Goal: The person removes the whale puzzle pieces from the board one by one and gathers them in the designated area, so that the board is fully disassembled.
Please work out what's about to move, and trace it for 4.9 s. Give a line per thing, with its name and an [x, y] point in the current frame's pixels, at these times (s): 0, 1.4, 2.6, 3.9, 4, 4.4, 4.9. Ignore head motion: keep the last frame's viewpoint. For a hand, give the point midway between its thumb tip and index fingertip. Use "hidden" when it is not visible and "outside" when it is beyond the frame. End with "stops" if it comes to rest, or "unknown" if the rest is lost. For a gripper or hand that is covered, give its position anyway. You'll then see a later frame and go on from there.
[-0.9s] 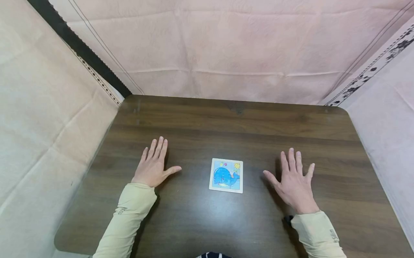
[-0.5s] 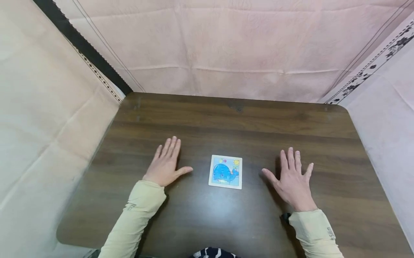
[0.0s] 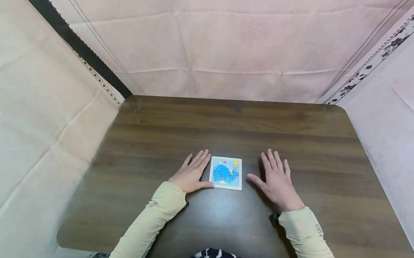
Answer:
right hand: [254, 165] [228, 165] [219, 164] stops

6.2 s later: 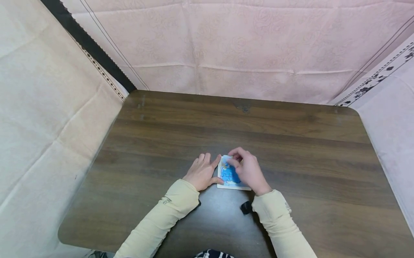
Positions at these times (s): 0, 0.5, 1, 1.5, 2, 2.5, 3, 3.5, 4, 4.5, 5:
light blue corner puzzle piece: [227, 160] [271, 162] [269, 166] stops
right hand: [228, 158] [270, 160] [269, 163] [269, 164] [270, 165] [269, 164] [269, 165] [270, 164] [272, 163] [252, 161] [232, 166]

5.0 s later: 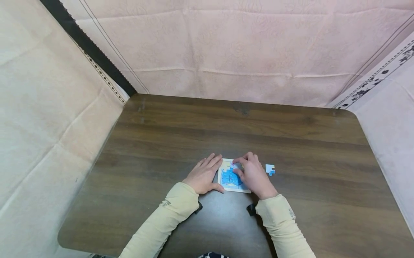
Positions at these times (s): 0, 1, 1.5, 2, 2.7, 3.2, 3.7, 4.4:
puzzle piece with pink spot: [234, 166] [234, 166] [234, 166] [233, 166] [234, 166] [234, 167] [234, 166] [245, 166]
right hand: [232, 168] [232, 170] [231, 169] [232, 169] [233, 168] [234, 167] [233, 168] [246, 164]

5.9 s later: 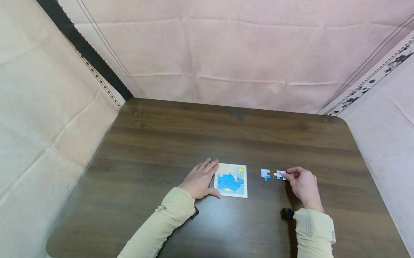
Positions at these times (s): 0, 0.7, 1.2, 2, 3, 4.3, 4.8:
right hand: [283, 174] [283, 176] [283, 177] [283, 177] [264, 169] [237, 178] [237, 178]

